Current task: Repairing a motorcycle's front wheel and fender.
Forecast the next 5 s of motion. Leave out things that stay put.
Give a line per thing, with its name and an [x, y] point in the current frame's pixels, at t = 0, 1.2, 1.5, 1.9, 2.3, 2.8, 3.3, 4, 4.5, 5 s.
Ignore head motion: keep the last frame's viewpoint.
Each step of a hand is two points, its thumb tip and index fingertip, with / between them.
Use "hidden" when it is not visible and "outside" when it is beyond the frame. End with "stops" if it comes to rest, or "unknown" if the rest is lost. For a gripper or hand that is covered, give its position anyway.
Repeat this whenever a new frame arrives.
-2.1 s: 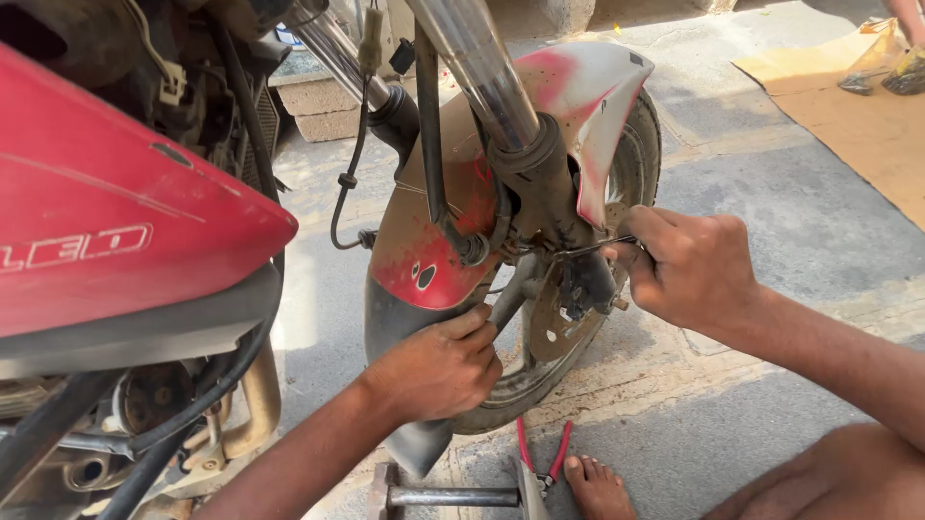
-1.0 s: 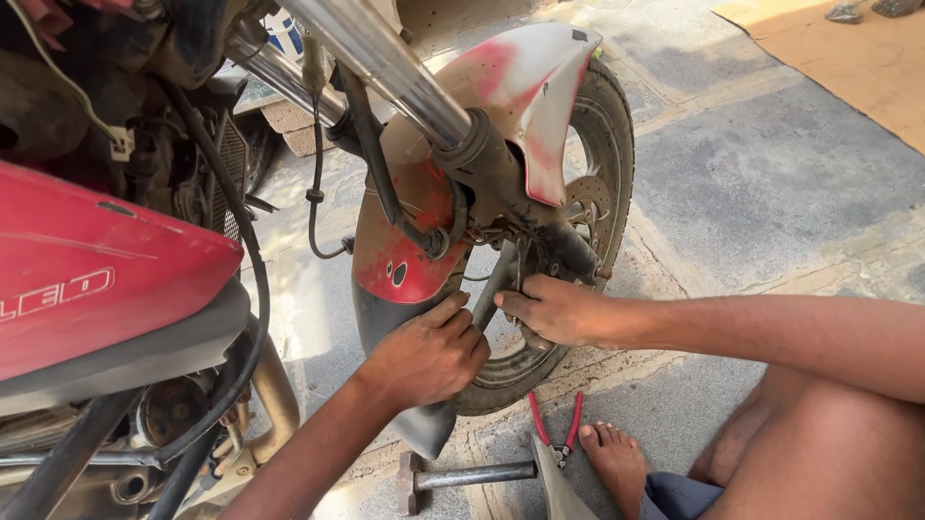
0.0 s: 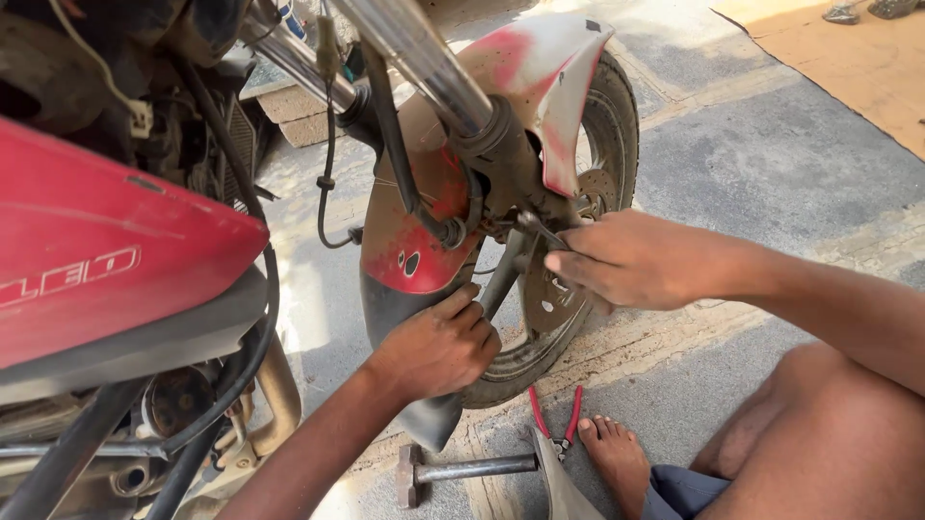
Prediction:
small metal wrench: [556, 243] hidden hidden hidden hidden hidden [530, 280] hidden hidden hidden
left hand: [477, 353]/[468, 341] [473, 346]/[466, 333] [473, 344]/[466, 335] [475, 343]/[467, 336] [477, 344]/[469, 334] [479, 356]/[469, 345] [521, 332]/[540, 328] [526, 283]/[533, 291] stops
right hand: [552, 262]/[598, 291] [560, 218]/[537, 203] [563, 216]/[536, 193] [563, 239]/[536, 226] [545, 265]/[523, 251] [524, 304]/[524, 287] [544, 326]/[541, 307] [543, 352]/[551, 340] [537, 347]/[544, 333] [538, 343]/[536, 328]

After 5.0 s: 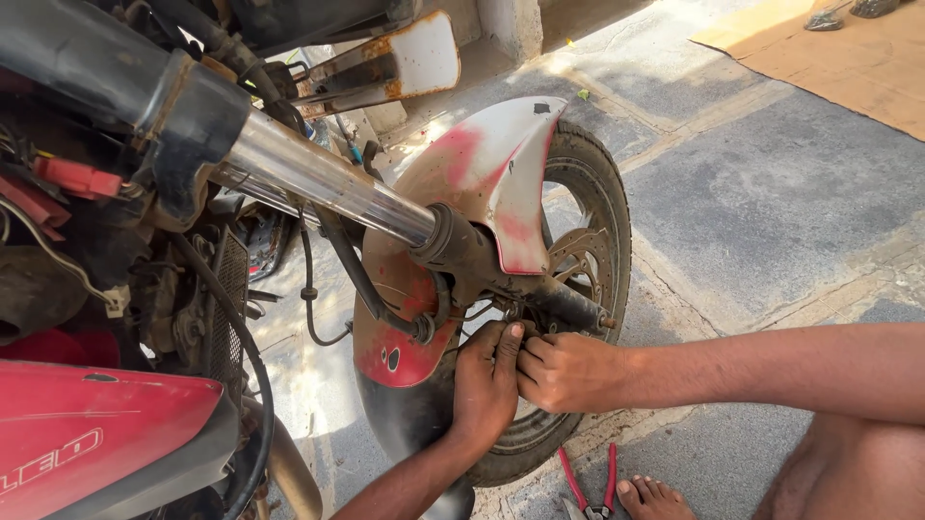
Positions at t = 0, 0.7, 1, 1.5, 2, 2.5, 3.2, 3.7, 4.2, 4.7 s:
left hand: [518, 326]/[527, 339] [516, 320]/[513, 342] [515, 320]/[513, 348] [513, 320]/[508, 344] [514, 323]/[506, 349] [513, 324]/[507, 347] [509, 322]/[511, 342] [511, 319]/[507, 339] [484, 323]/[527, 329] [460, 337]/[508, 324]
right hand: [545, 385]/[541, 369] [544, 386]/[539, 370] [528, 401]/[530, 389] [525, 400]/[533, 382] [516, 399]/[517, 382] [519, 399]/[522, 384] [517, 399]/[519, 381] [518, 382]/[524, 370] [518, 413]/[535, 394] [500, 410]/[508, 403]

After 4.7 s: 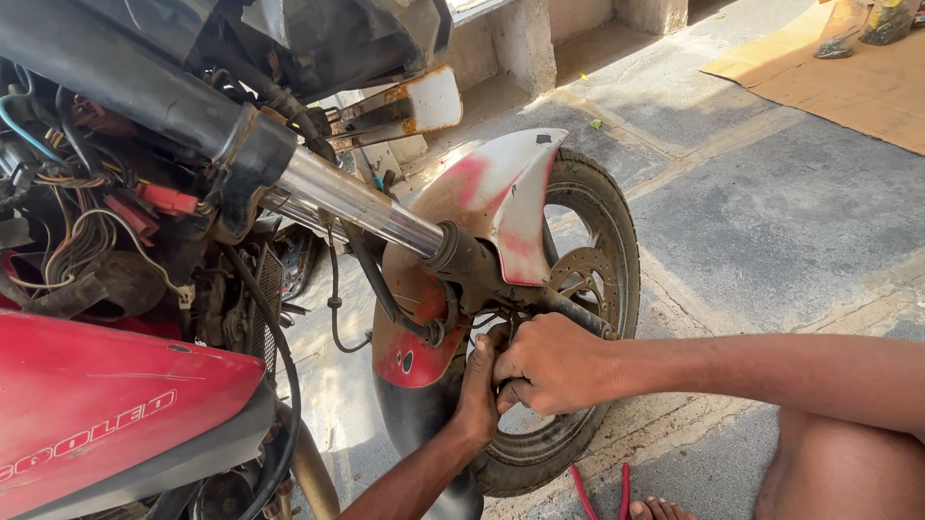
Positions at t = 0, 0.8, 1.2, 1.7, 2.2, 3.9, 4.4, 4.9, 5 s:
small metal wrench: hidden [491, 322] [493, 347] [519, 359] [521, 365] hidden hidden hidden hidden
left hand: [476, 337]/[520, 328] [501, 337]/[529, 347] [494, 356]/[507, 357] [507, 348]/[534, 371] [516, 352]/[530, 353] [485, 337]/[495, 349] unknown
right hand: [512, 400]/[520, 395] [480, 341]/[476, 328] [476, 357]/[482, 334] [540, 424]/[524, 399] [557, 418]/[548, 403] [534, 407]/[540, 393] unknown

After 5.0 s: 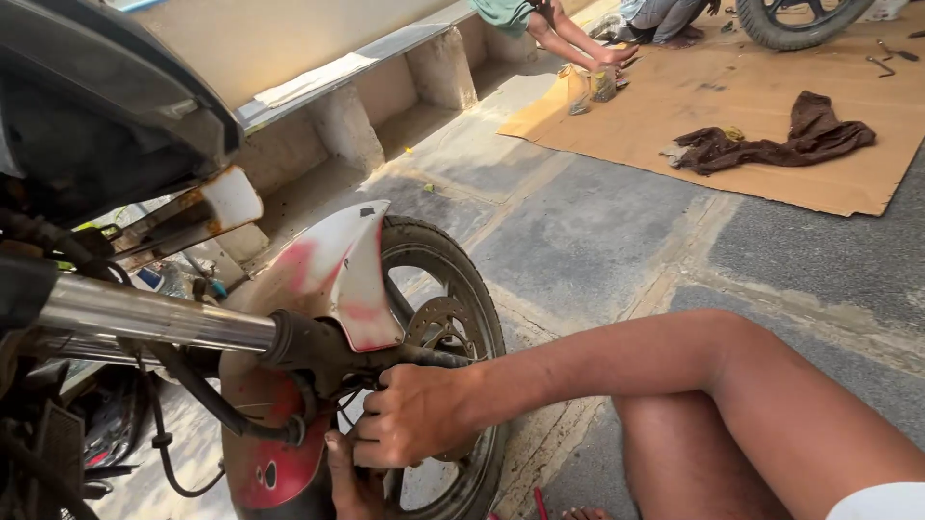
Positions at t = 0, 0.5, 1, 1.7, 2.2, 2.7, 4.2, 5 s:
small metal wrench: hidden hidden [396, 443] [418, 459] hidden hidden [390, 428] hidden
left hand: [328, 438]/[370, 412] [338, 439]/[417, 416] [356, 429]/[416, 421] [385, 430]/[416, 420] [413, 406]/[416, 401] [405, 403]/[410, 403] [353, 409]/[419, 402] [414, 404]/[420, 393]
right hand: [383, 448]/[381, 436] [356, 435]/[364, 398] [405, 466]/[403, 433] [434, 472]/[431, 446] [463, 441]/[453, 439] [462, 423]/[460, 419] [388, 452]/[377, 420] [450, 436]/[443, 428]

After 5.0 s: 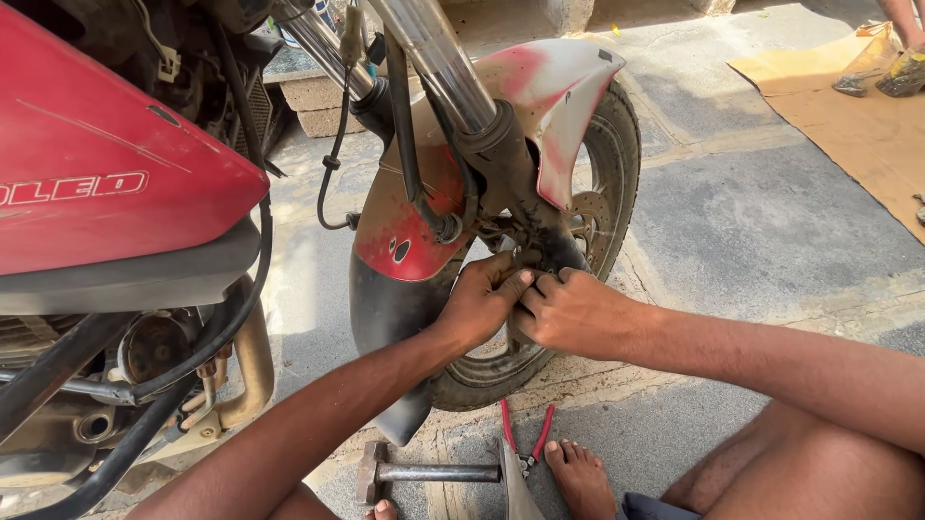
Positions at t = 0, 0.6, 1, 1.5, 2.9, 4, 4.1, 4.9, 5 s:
small metal wrench: hidden hidden hidden [510, 243] hidden hidden hidden [522, 277] [525, 290]
left hand: [529, 276]/[536, 271] [530, 267]/[536, 272] [525, 261]/[527, 281] [483, 256]/[529, 279] [539, 281]/[533, 282] [531, 270]/[527, 272] [523, 263]/[523, 273] [486, 258]/[538, 282] [502, 264]/[531, 286]
right hand: [545, 321]/[544, 311] [546, 310]/[539, 301] [536, 310]/[539, 302] [489, 261]/[501, 234] [558, 317]/[562, 314] [558, 307]/[557, 304] [551, 303]/[539, 296] [515, 298]/[522, 280] [520, 343]/[520, 328]

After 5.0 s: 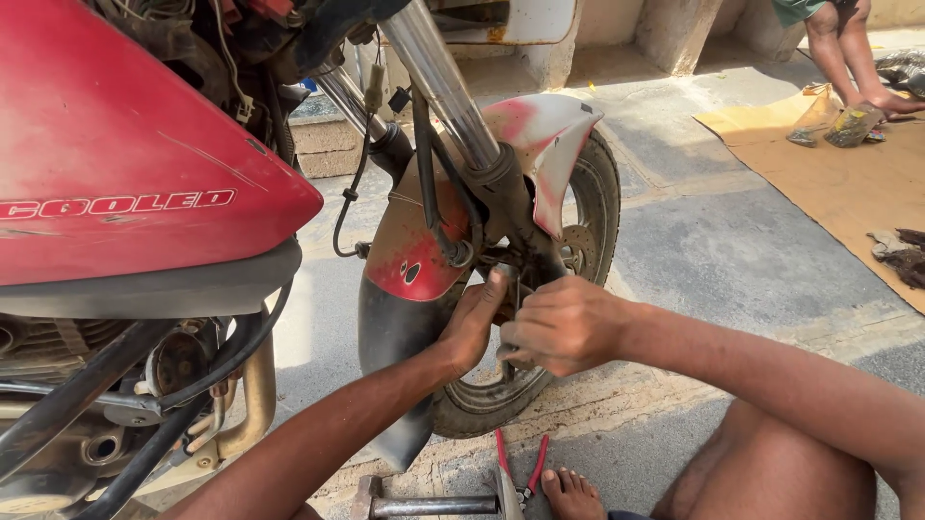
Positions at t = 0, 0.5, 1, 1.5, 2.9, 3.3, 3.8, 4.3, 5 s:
left hand: [495, 278]/[522, 301] [527, 301]/[520, 326] [534, 299]/[516, 308] [541, 292]/[528, 304] [462, 295]/[522, 299] [513, 312]/[526, 322] [524, 309]/[523, 313] [522, 296]/[519, 306] [522, 289]/[513, 297]
right hand: [514, 351]/[513, 335] [536, 344]/[535, 339] [540, 330]/[540, 328] [536, 329]/[547, 330] [482, 279]/[493, 264] [516, 357]/[521, 351] [530, 354]/[524, 345] [536, 354]/[538, 345] [540, 334]/[540, 329]

